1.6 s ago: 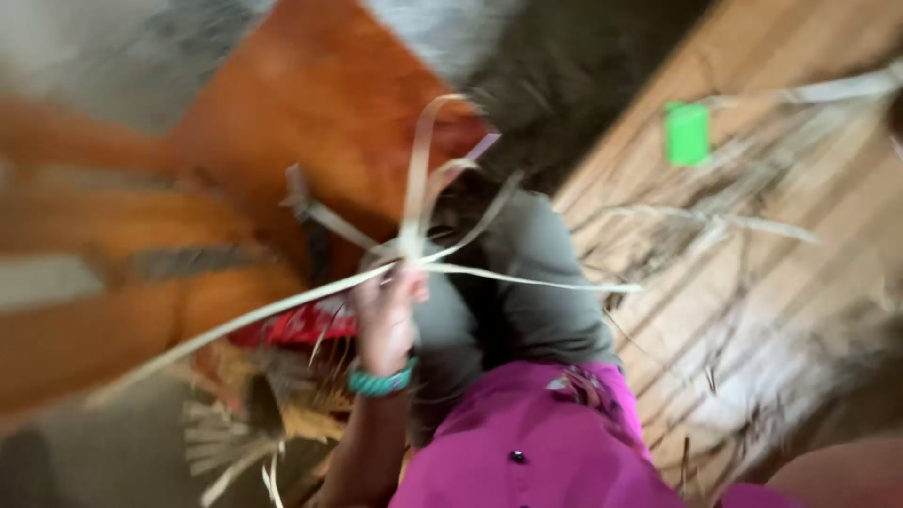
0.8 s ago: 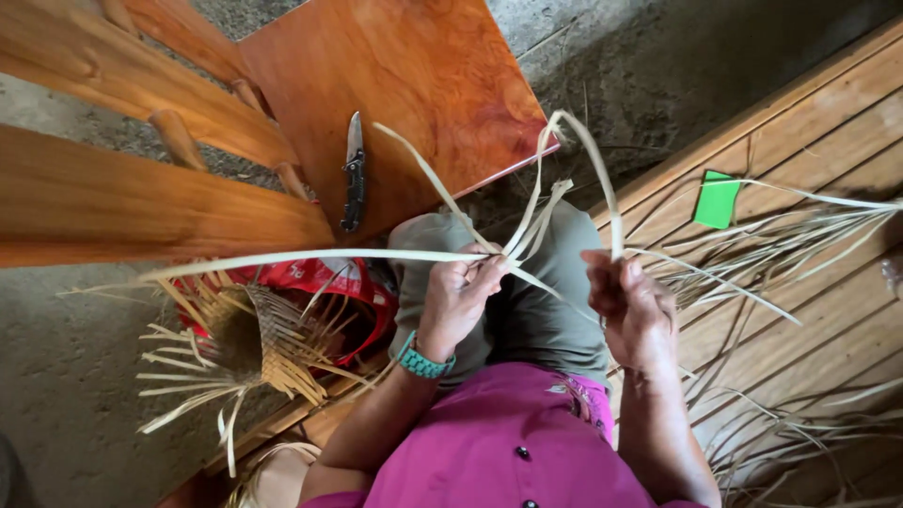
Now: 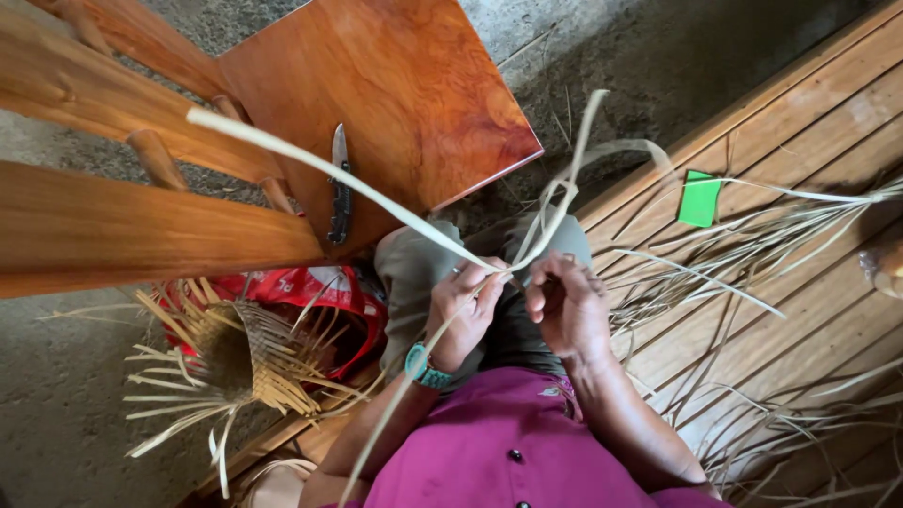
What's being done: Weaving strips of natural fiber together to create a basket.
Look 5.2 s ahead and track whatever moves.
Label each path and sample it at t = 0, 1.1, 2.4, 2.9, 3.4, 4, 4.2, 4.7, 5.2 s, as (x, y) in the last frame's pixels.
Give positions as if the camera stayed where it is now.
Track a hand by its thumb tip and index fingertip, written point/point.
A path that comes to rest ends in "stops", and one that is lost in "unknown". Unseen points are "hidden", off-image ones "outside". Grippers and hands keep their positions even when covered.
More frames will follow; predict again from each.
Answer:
bunch of interwoven pale fiber strips: (504, 272) (508, 270) (500, 276) (505, 276) (507, 277) (446, 214) stops
single long pale fiber strip: hidden hidden hidden hidden hidden hidden hidden (714, 377) (628, 434)
left hand: (504, 272)/(508, 270) (508, 272)/(509, 283) (492, 278)/(492, 281) (503, 281)/(502, 284) (509, 275)/(507, 285) (444, 213)/(444, 223) (450, 212)/(452, 214) (450, 211)/(445, 207) (453, 213)/(445, 210)
right hand: (558, 256)/(552, 272) (518, 279)/(522, 276) (512, 286)/(512, 288) (515, 287)/(516, 294) (513, 293)/(512, 297) outside (808, 378)/(794, 362) (714, 372)/(708, 370) (626, 430)/(614, 432)

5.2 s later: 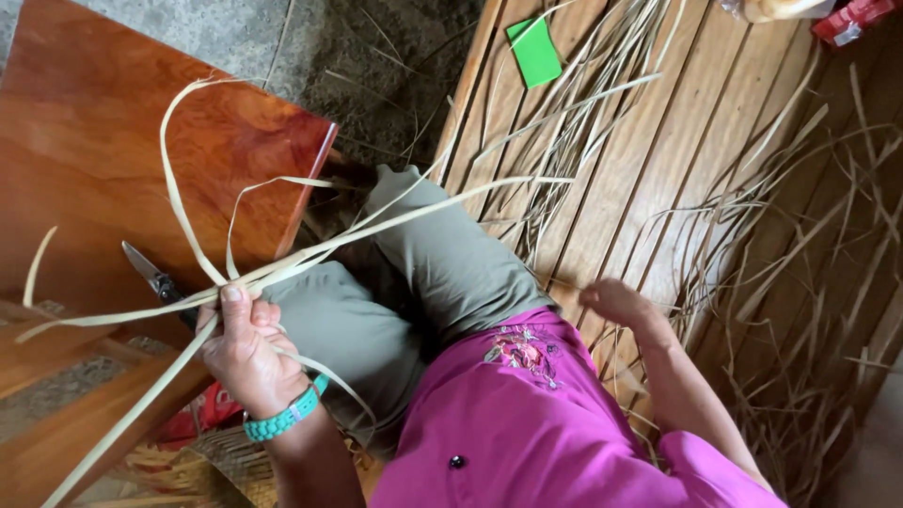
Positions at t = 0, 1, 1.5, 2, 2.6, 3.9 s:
bunch of interwoven pale fiber strips: (236, 288) (230, 290) (299, 288) (308, 286) (317, 277) (277, 259)
single long pale fiber strip: (587, 296) (653, 190) (336, 286) (340, 287) (349, 272) (347, 230)
left hand: (233, 281)/(225, 283) (231, 290)/(233, 285) (296, 289)/(304, 290) (303, 288)/(313, 292) (306, 282)/(314, 284) (280, 258)/(266, 244)
right hand: (582, 295)/(577, 302) (713, 142)/(703, 167) (345, 286)/(328, 280) (343, 286)/(331, 282) (352, 296)/(327, 272) (340, 227)/(360, 286)

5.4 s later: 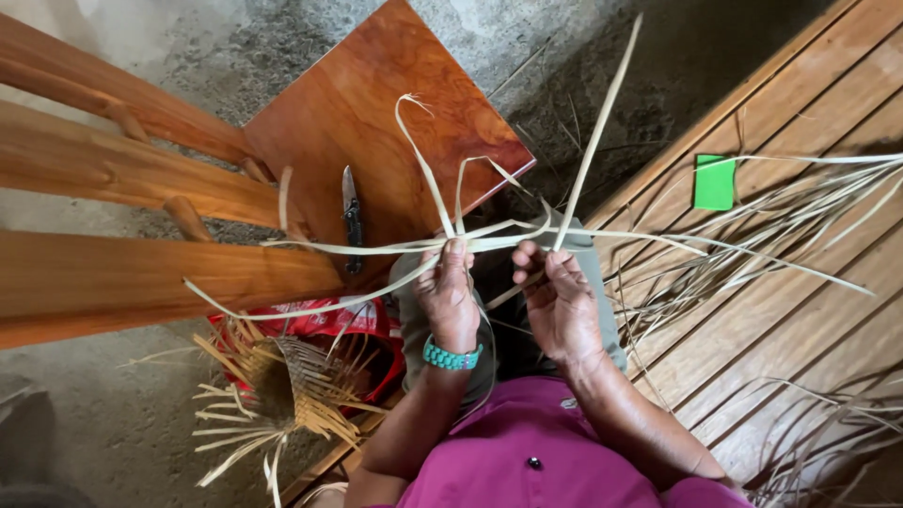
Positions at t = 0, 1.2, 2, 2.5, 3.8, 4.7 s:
bunch of interwoven pale fiber strips: (457, 244) (471, 243) (481, 248) (474, 252) (489, 275) (485, 280)
single long pale fiber strip: (556, 247) (508, 239) (492, 246) (485, 248) hidden hidden
left hand: (457, 242)/(449, 231) (465, 235)/(473, 244) (476, 253)/(474, 247) (475, 255)/(465, 246) (474, 280)/(478, 276) (481, 285)/(481, 281)
right hand: (554, 255)/(549, 254) (514, 243)/(511, 243) (492, 260)/(492, 267) (497, 330)/(497, 335) (501, 289)/(510, 305) (496, 294)/(504, 313)

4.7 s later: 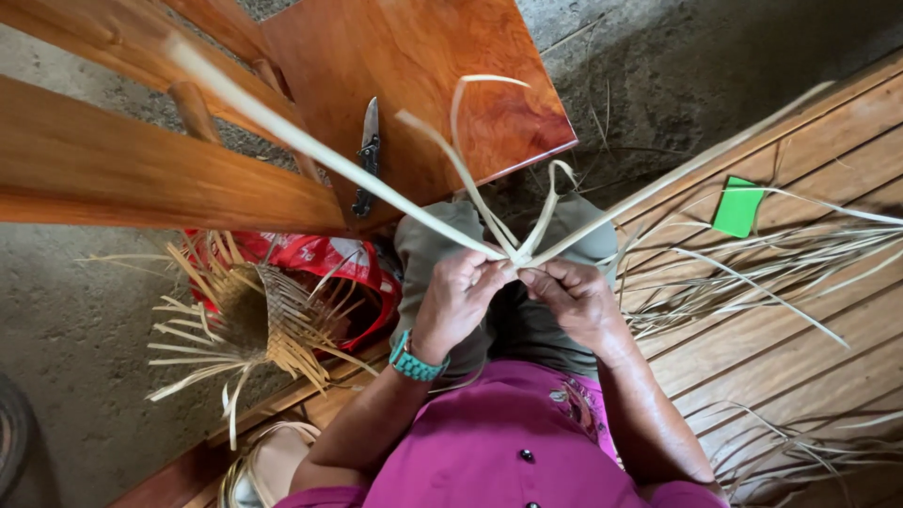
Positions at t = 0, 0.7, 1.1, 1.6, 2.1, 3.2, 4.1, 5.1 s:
left hand: (515, 264)/(513, 260) (519, 263)/(516, 269) (518, 266)/(520, 261) (511, 247)/(516, 245) (544, 262)/(536, 250) (519, 277)/(520, 269) (513, 268)/(517, 265) (519, 261)/(520, 267)
right hand: (524, 277)/(527, 299) (524, 275)/(540, 305) (532, 263)/(537, 292) (525, 268)/(530, 290) (535, 259)/(518, 249) (539, 263)/(533, 255) (541, 266)/(538, 273) (520, 275)/(522, 289)

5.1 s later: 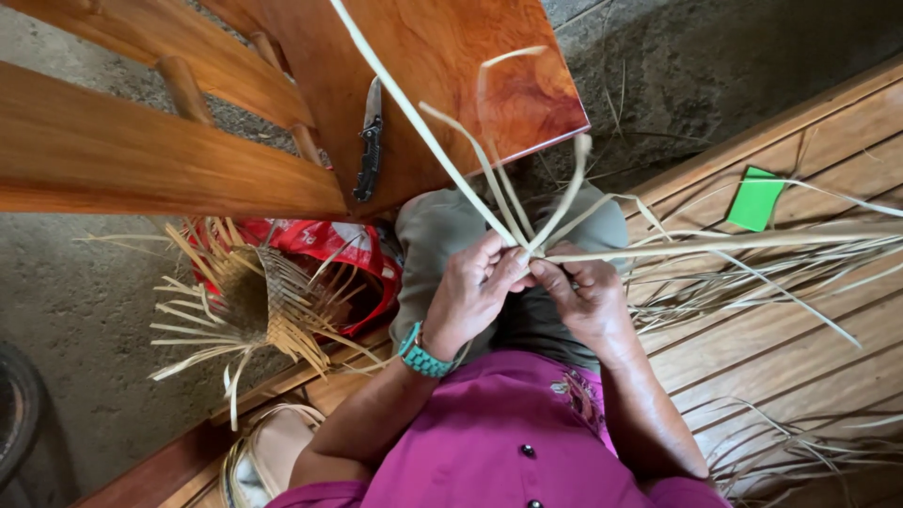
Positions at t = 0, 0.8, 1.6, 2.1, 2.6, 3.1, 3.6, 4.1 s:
left hand: (526, 252)/(526, 258) (528, 264)/(525, 260) (513, 245)/(526, 247) (524, 263)/(521, 251) (517, 244)/(519, 247) (525, 261)/(527, 247) (522, 253)/(527, 252) (511, 268)/(516, 263)
right hand: (527, 266)/(528, 281) (534, 267)/(542, 302) (532, 270)/(538, 297) (538, 261)/(533, 228) (551, 242)/(539, 243) (553, 244)/(542, 248) (540, 250)/(530, 251) (538, 256)/(536, 252)

